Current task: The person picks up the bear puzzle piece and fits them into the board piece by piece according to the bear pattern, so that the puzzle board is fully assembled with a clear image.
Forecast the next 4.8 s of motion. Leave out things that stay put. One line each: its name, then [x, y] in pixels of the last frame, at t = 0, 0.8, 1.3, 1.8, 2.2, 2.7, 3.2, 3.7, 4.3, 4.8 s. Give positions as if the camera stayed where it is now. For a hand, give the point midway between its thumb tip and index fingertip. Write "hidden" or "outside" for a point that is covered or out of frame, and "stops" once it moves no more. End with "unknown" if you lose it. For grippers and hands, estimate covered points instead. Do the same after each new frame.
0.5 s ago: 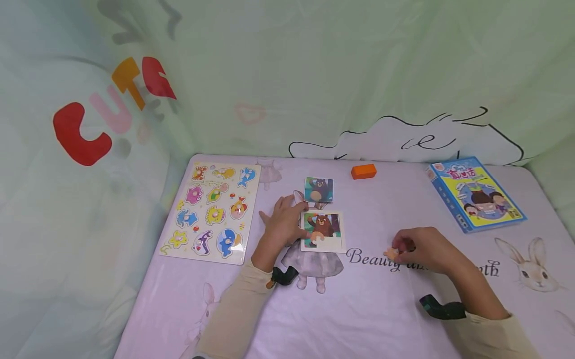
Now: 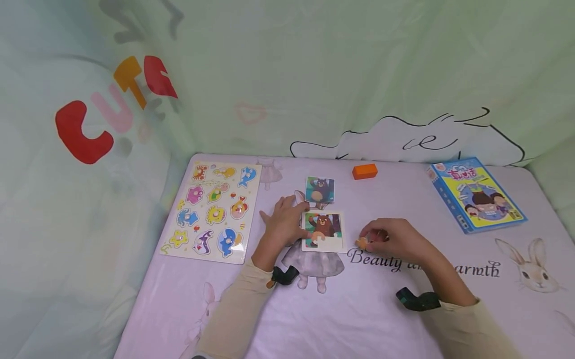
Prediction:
peach and brown bear-belly puzzle piece: [362, 243] [320, 239] stops
teal green corner puzzle piece: hidden [417, 256] [417, 256] [417, 256] [417, 256] [417, 256] [417, 255] [418, 255] [418, 254] [403, 250]
right hand: [375, 243] [339, 235] [342, 232] [342, 234] [342, 235] [344, 237] [399, 239] [425, 257] [426, 256] [412, 250]

